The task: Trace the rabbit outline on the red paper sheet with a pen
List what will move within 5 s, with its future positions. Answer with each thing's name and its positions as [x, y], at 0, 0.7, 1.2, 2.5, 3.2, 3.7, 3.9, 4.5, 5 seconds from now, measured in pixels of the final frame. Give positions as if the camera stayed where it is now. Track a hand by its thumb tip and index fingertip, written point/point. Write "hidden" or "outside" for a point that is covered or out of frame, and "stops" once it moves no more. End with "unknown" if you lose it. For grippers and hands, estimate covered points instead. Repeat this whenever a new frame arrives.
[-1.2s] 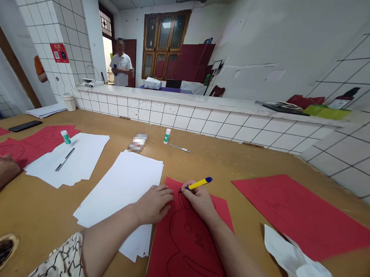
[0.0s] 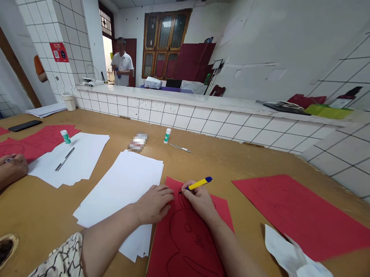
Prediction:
yellow pen with blue ends: [197, 185] [196, 185] [196, 185] [196, 185] [196, 186] [196, 185] [196, 186] [198, 186] [205, 184]
right hand: [183, 189]/[183, 190] [184, 191]/[183, 191] [184, 191]/[183, 192] [184, 192]/[183, 193] [184, 192]/[183, 193] [184, 192]/[183, 194] [184, 192]/[183, 194] [185, 190]/[185, 191] [188, 183]/[190, 185]

